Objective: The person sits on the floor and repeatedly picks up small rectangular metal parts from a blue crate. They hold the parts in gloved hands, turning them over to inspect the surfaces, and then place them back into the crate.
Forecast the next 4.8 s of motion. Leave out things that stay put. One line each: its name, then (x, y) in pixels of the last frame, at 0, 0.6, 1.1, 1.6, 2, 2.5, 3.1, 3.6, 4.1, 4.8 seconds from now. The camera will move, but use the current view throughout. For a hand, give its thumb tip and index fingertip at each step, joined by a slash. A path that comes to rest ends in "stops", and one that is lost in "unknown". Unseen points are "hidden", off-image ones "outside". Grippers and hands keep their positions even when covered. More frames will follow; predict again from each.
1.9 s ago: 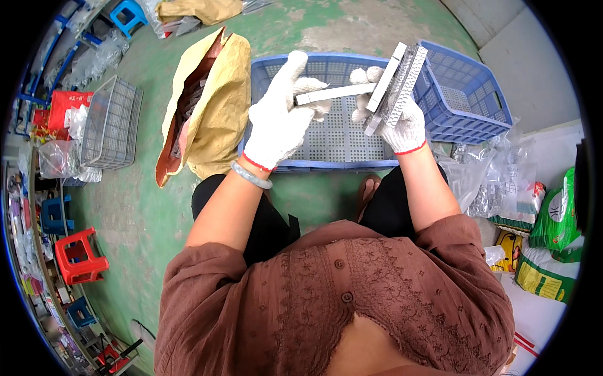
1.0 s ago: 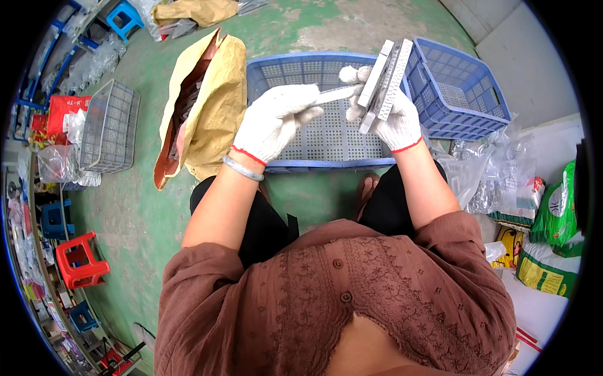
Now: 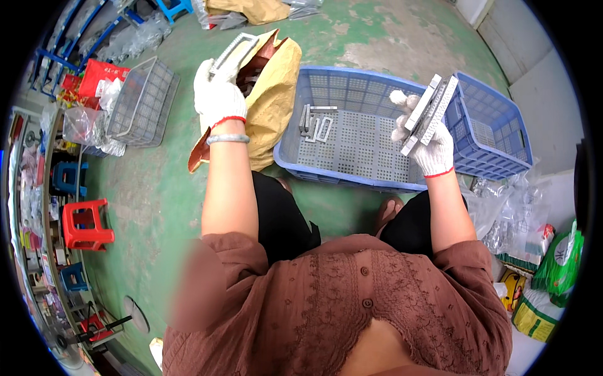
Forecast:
rectangular metal frame: (439, 110) (397, 104) (363, 128) (367, 100) (375, 105) (383, 110) (381, 119) (380, 124) (246, 56) hidden
rectangular metal frame: (422, 103) (401, 107) (384, 110) (402, 108) (411, 104) (423, 102) (420, 101) (421, 98) (415, 106) (392, 108)
rectangular metal frame: (425, 118) (404, 120) (397, 141) (409, 130) (416, 127) (424, 128) (422, 127) (429, 123) (420, 128) (410, 141)
left hand: (233, 65)/(225, 59) (387, 124)/(366, 95) (361, 104)/(363, 96) (353, 94)/(353, 84) (360, 109)/(358, 91) (355, 99)/(367, 95) (371, 128)/(360, 81) (366, 134)/(353, 70) (235, 66)/(214, 55) (392, 134)/(391, 133)
right hand: (429, 129)/(409, 99) (397, 123)/(388, 111) (383, 128)/(379, 121) (405, 112)/(399, 103) (412, 115)/(408, 101) (417, 108)/(416, 106) (416, 110)/(417, 101) (420, 115)/(416, 101) (410, 112)/(410, 110) (398, 138)/(392, 108)

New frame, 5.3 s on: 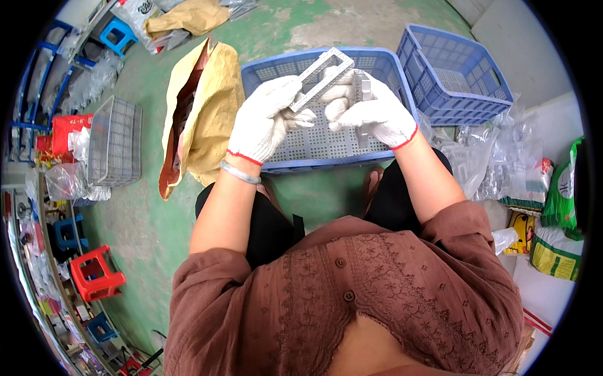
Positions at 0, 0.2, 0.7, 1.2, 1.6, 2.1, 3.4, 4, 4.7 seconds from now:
rectangular metal frame: (321, 80) (314, 81) (320, 84) (323, 86) (323, 90) (324, 96) hidden hidden hidden
rectangular metal frame: (362, 108) (372, 99) (371, 98) (371, 99) (373, 96) (374, 98) (347, 96) (329, 79) (325, 78)
left hand: (290, 89)/(300, 78) (292, 91)/(287, 70) (301, 103)/(282, 59) (303, 105)/(282, 58) (303, 107)/(278, 57) (309, 105)/(308, 77) (320, 96)/(349, 110) (281, 77)/(311, 90) (272, 77)/(300, 80)
right hand: (347, 110)/(326, 84) (355, 95)/(337, 74) (355, 89)/(342, 65) (357, 90)/(344, 65) (353, 93)/(347, 71) (353, 97)/(349, 73) (376, 56)/(339, 65) (372, 57)/(342, 58) (374, 65)/(329, 63)

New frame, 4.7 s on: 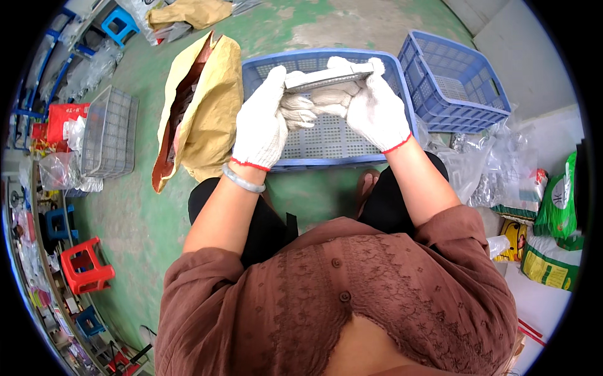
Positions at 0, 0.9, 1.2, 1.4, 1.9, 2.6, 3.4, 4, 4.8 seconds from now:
rectangular metal frame: (328, 78) (325, 81) (325, 84) (319, 87) (323, 88) hidden hidden hidden hidden
left hand: (275, 74)/(302, 78) (274, 76)/(297, 78) (279, 77)/(293, 72) (295, 89)/(285, 66) (299, 104)/(288, 67) (192, 84)/(172, 85) (251, 129)/(248, 116) (260, 143)/(256, 129) (258, 149)/(255, 134)
right hand: (377, 67)/(332, 63) (374, 71)/(329, 63) (374, 70)/(337, 63) (364, 77)/(342, 60) (359, 90)/(348, 55) (342, 90)/(333, 78) (326, 150)/(322, 143) (304, 171)/(307, 168) (274, 121)/(274, 121)

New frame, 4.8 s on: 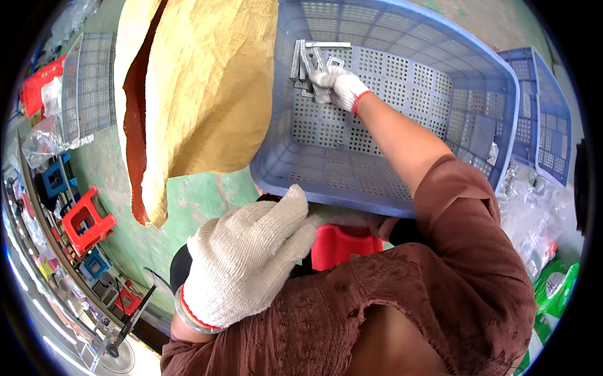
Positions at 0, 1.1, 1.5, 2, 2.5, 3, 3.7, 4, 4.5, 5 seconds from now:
bunch of metal frames: (322, 73) (316, 60) (315, 60) (315, 58) (316, 59) (318, 59) (325, 67) (331, 65) (363, 67) (418, 353)
rectangular metal frame: hidden hidden hidden hidden hidden hidden hidden hidden (341, 42) (388, 257)
left hand: (305, 238)/(302, 202) (302, 228)/(296, 186) (303, 225)/(297, 183) (304, 215)/(299, 176) (303, 226)/(299, 182) (309, 219)/(305, 175) (317, 213)/(312, 173) (317, 210)/(314, 170) (328, 233)/(320, 196) (369, 225)/(384, 181)
right hand: (314, 79)/(313, 77) (298, 70)/(339, 47) (297, 69)/(341, 46) (299, 73)/(328, 39) (295, 70)/(336, 42) (302, 68)/(341, 43) (326, 75)/(338, 49) (329, 73)/(340, 57) (368, 77)/(341, 39) (429, 339)/(447, 234)

